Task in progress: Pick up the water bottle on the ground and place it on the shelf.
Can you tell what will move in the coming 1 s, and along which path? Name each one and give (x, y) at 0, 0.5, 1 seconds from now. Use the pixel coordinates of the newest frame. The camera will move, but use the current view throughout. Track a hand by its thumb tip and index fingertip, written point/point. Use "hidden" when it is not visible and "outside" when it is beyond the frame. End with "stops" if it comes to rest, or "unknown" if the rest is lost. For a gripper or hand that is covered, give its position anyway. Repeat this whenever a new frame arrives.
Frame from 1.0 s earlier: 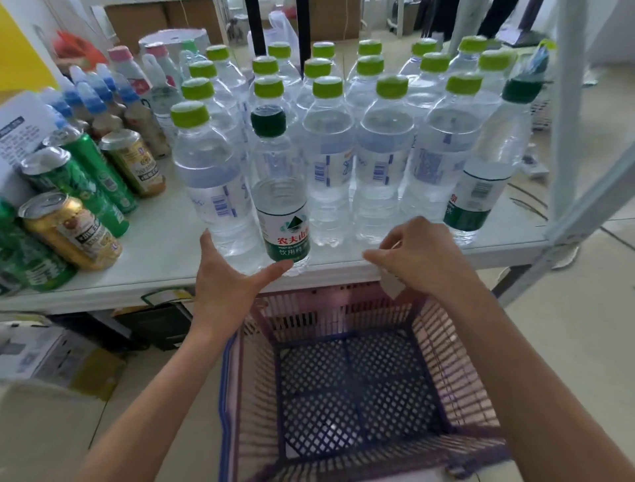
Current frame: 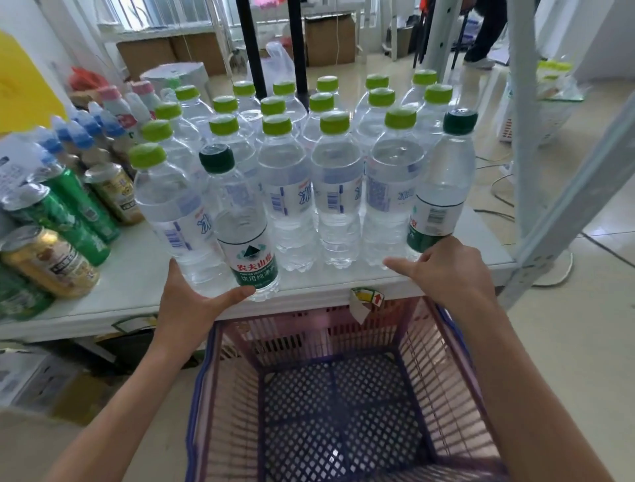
right hand: (387, 257)/(426, 273) (369, 248)/(415, 275) (372, 246)/(408, 277)

